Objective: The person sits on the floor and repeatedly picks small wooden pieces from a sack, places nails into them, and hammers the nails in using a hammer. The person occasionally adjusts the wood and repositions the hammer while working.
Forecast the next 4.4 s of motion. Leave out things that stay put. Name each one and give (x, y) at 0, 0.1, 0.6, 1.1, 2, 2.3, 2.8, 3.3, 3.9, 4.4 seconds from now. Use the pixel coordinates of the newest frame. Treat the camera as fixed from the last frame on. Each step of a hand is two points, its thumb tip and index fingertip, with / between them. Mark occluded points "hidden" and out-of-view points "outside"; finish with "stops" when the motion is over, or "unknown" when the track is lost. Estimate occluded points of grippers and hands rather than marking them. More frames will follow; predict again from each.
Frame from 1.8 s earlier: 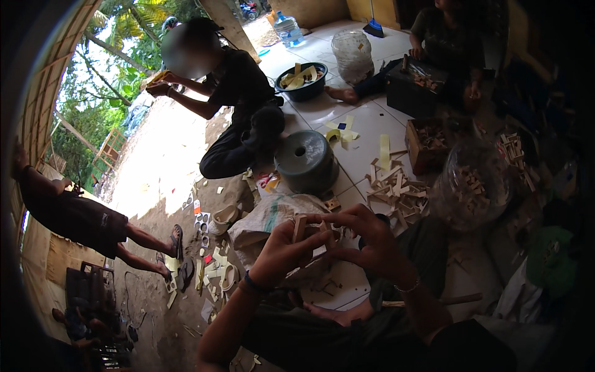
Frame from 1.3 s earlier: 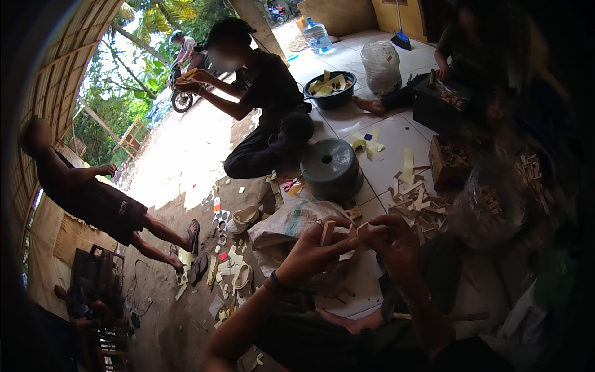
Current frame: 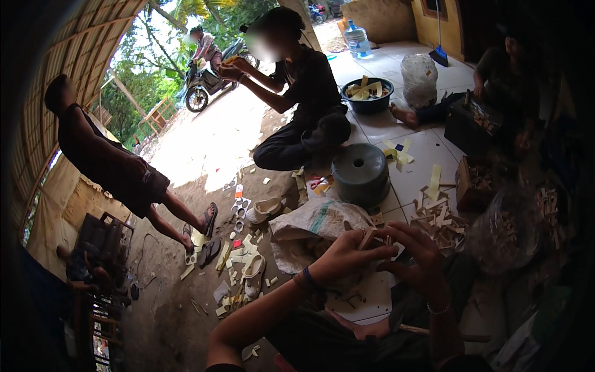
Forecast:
small pale wooden strip: (366, 239) (366, 239) (358, 232) (353, 235) (350, 231) (379, 273) (391, 292) stops
short wooden piece: (388, 242) (389, 241) (384, 230) (381, 231) (374, 286) (387, 278) hidden hidden hidden hidden
left hand: (388, 252)/(390, 244) (388, 253)/(391, 243) (382, 237)/(385, 236) (381, 241)/(381, 236) (355, 242)/(357, 243) (384, 265)/(381, 256) (391, 298)/(387, 290) stops
right hand: (382, 267)/(390, 230) (382, 267)/(389, 231) (377, 265)/(386, 218) (374, 267)/(385, 218) (373, 290)/(374, 285) (385, 283)/(389, 276) (396, 286)/(394, 285) stops

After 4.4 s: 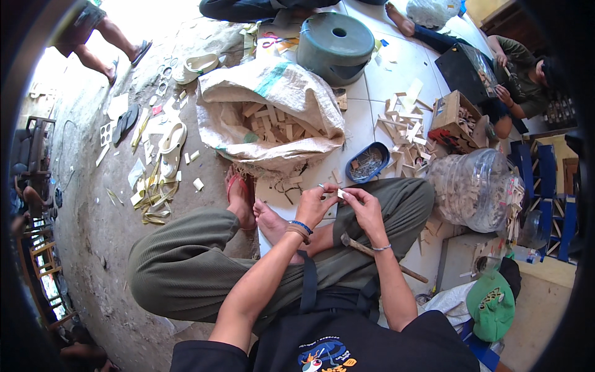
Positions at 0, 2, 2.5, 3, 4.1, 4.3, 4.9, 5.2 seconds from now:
right hand: (347, 193)/(344, 191) (380, 158)/(382, 157) (382, 160)/(385, 155) (381, 162)/(383, 155) (379, 161)/(381, 159) (381, 162)/(384, 158) (380, 163)/(375, 159) (358, 185)/(353, 181)

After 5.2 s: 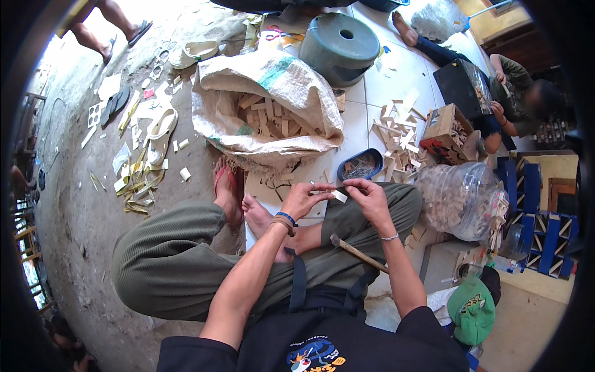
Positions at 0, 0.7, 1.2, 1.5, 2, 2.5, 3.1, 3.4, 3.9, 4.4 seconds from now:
small pale wooden strip: (339, 195) (340, 197) (331, 179) (330, 173) (328, 168) (324, 169) (331, 184) (337, 185) (333, 181) (334, 181)
left hand: (331, 196)/(332, 188) (331, 197)/(331, 190) (322, 182)/(323, 175) (320, 175)/(321, 167) (318, 170)/(319, 161) (314, 172)/(315, 164) (325, 188)/(327, 179) stops
right hand: (349, 187)/(345, 182) (352, 190)/(346, 187) (324, 218)/(324, 215) (293, 223)/(293, 216) (283, 221)/(285, 221) (291, 220)/(292, 216) (340, 184)/(338, 181) (350, 183)/(348, 182) (330, 180)/(331, 179) (336, 175)/(335, 174)

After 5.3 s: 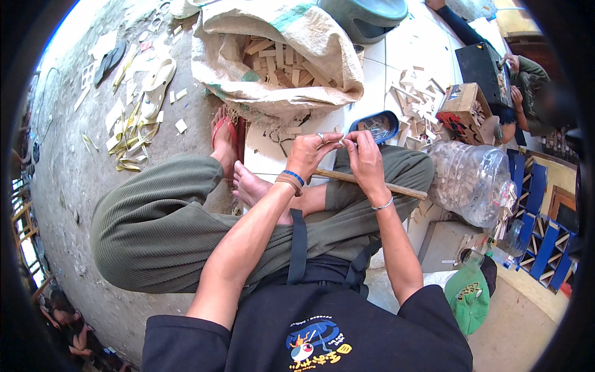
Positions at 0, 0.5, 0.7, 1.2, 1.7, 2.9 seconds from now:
small pale wooden strip: (343, 140) (340, 141) (338, 141) (338, 140) (338, 146) (319, 139)
left hand: (339, 146)/(340, 135) (338, 145)/(341, 135) (337, 145)/(340, 135) (331, 143)/(334, 132) (327, 148)/(329, 138) (308, 144)/(308, 134)
right hand: (347, 141)/(351, 139) (345, 146)/(345, 141) (345, 148)/(343, 141) (343, 148)/(343, 139) (352, 130)/(353, 127) (314, 133)/(315, 130)

